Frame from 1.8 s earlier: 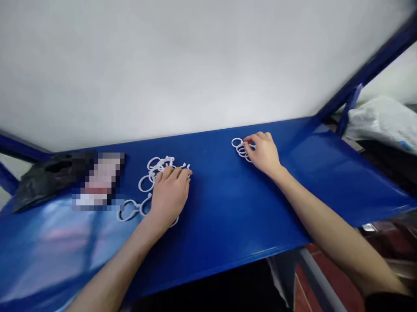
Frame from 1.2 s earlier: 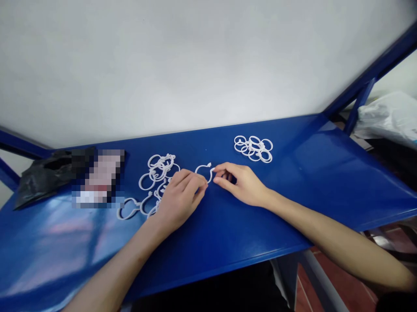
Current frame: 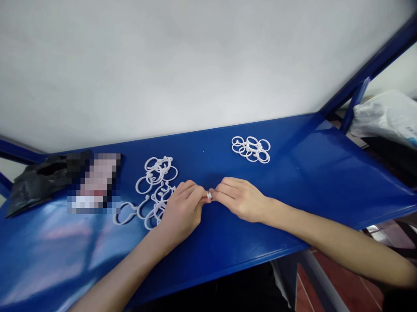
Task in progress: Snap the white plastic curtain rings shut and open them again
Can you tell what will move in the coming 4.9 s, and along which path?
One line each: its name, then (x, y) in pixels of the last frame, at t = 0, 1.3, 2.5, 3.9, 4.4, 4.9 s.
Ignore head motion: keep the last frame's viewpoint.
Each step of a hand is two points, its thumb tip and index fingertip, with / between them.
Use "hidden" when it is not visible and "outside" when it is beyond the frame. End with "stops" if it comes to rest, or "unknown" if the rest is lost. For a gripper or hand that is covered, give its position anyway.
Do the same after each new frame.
white plastic curtain ring: (209, 196) (209, 196) (246, 149) hidden hidden hidden
white plastic curtain ring: hidden hidden (169, 166) (209, 187) (205, 184) (204, 189)
left hand: (203, 192)/(205, 204) (204, 191)/(203, 203) (170, 167)/(169, 168) (195, 185)/(199, 179) (200, 183)/(204, 183) (199, 189)/(211, 183)
right hand: (216, 198)/(214, 199) (211, 198)/(210, 201) (239, 148)/(234, 147) (212, 185)/(211, 184) (214, 185)/(208, 182) (214, 193)/(205, 193)

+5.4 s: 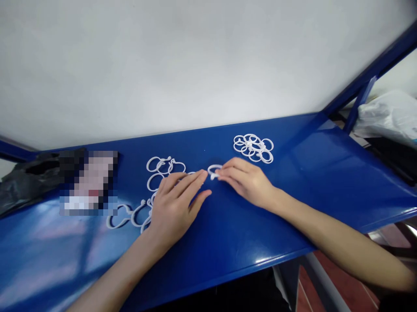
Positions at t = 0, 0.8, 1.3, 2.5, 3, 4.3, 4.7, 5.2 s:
white plastic curtain ring: (216, 172) (266, 139) (265, 138) (264, 137) (264, 137) hidden hidden hidden
white plastic curtain ring: (194, 182) (196, 185) (196, 182) (209, 188) (210, 196) (274, 151) (269, 154) hidden
left hand: (204, 190)/(210, 175) (202, 192)/(199, 178) (199, 188)/(194, 173) (201, 186)/(204, 181) (206, 193)/(211, 190) (187, 181)/(190, 173) (184, 176)/(185, 169) (186, 177)/(186, 169)
right hand: (222, 177)/(216, 177) (266, 140)/(259, 138) (268, 139)/(261, 136) (216, 194)/(210, 187) (218, 197)/(211, 198) (275, 145)/(270, 145) (273, 154)/(272, 151) (250, 157)/(243, 158)

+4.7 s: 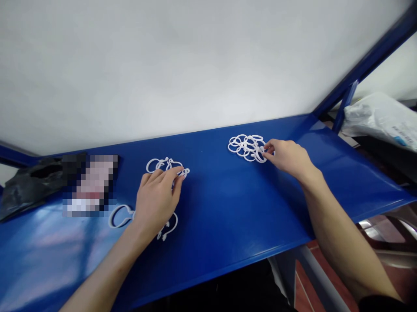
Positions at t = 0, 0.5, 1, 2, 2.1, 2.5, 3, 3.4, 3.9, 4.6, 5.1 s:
white plastic curtain ring: (182, 174) (183, 173) (189, 177) (206, 195) (210, 184) (252, 157) stops
white plastic curtain ring: hidden hidden hidden (175, 167) (175, 167) (175, 167) (175, 168) (175, 169) (204, 181) (206, 191) (206, 194)
left hand: (183, 176)/(183, 170) (184, 176)/(184, 169) (188, 179)/(190, 172) (200, 193)/(207, 195) (203, 190)/(205, 183) (184, 176)/(182, 170) (183, 178)/(183, 178) (181, 177)/(180, 170) (201, 194)/(206, 196) (199, 189)/(205, 193) (198, 192)/(204, 201)
right hand: (266, 153)/(266, 151) (244, 157)/(238, 157) (238, 159)/(234, 158) (212, 197)/(210, 200) (217, 186)/(213, 186) (253, 157)/(250, 162) (254, 161)/(253, 165) (241, 159)/(237, 161) (212, 189)/(204, 177) (213, 192)/(208, 194) (213, 198)/(208, 200)

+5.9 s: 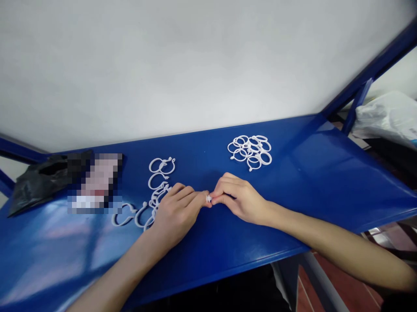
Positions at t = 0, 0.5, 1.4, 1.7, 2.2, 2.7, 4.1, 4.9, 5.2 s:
white plastic curtain ring: (208, 199) (222, 168) (254, 149) (255, 149) hidden hidden hidden hidden hidden
white plastic curtain ring: (167, 166) (169, 167) (172, 168) (173, 165) (205, 184) (207, 192) (252, 146) hidden hidden
white plastic curtain ring: (156, 166) (156, 166) (156, 166) (156, 166) (156, 166) (156, 166) (178, 172) (204, 181) (207, 185)
left hand: (203, 197)/(208, 201) (189, 177)/(191, 168) (176, 172)/(174, 174) (176, 168)/(176, 170) (210, 196)/(212, 198) (203, 189)/(204, 190) (183, 177)/(182, 177) (199, 189)/(204, 186) (202, 184)/(206, 181)
right hand: (212, 199)/(210, 204) (226, 166)/(223, 166) (249, 150)/(247, 150) (248, 146)/(246, 148) (210, 190)/(212, 188) (213, 195)/(209, 191) (246, 143)/(243, 142) (215, 190)/(209, 180) (215, 187)/(209, 182)

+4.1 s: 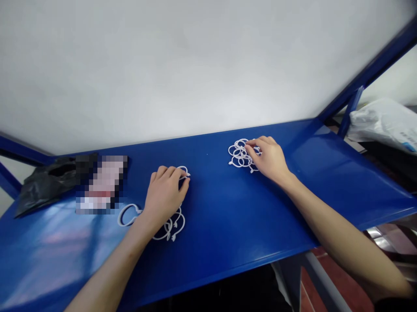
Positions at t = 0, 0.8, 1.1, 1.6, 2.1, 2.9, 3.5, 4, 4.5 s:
white plastic curtain ring: (182, 173) (209, 181) (212, 185) (212, 193) (214, 183) (264, 144) hidden hidden hidden
white plastic curtain ring: (166, 182) (166, 182) (166, 182) (166, 182) (166, 182) (166, 182) (173, 171) (213, 191) (215, 200)
left hand: (187, 178)/(186, 178) (204, 189)/(208, 187) (206, 185)/(210, 182) (207, 192)/(218, 188) (205, 186)/(209, 172) (161, 178)/(173, 172) (165, 167)/(162, 169) (204, 189)/(201, 194) (208, 199)/(209, 206)
right hand: (247, 145)/(244, 145) (219, 190)/(213, 181) (219, 187)/(213, 183) (219, 196)/(213, 200) (220, 184)/(213, 182) (262, 146)/(259, 146) (252, 147)/(250, 149) (216, 195)/(213, 186) (222, 201)/(215, 204)

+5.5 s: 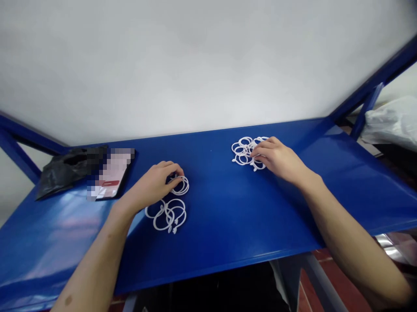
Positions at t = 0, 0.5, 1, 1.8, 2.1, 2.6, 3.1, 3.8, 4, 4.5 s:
white plastic curtain ring: (179, 184) (184, 177) (213, 185) (229, 165) (257, 148) (249, 152) hidden hidden hidden hidden
white plastic curtain ring: hidden hidden hidden hidden (183, 182) (185, 179) (204, 188) (213, 191) stops
left hand: (182, 178)/(182, 178) (189, 169)/(191, 169) (208, 183)/(207, 189) (191, 177)/(197, 171) (182, 177)/(189, 174) (183, 172)/(182, 171) (200, 179)/(202, 175) (206, 187)/(206, 196) stops
right hand: (257, 156)/(250, 160) (219, 184)/(215, 174) (218, 183)/(210, 176) (230, 161)/(228, 157) (253, 147)/(252, 149) (241, 153)/(240, 151) (208, 208)/(209, 187) (218, 190)/(209, 187) (219, 192)/(210, 191) (220, 193)/(211, 194)

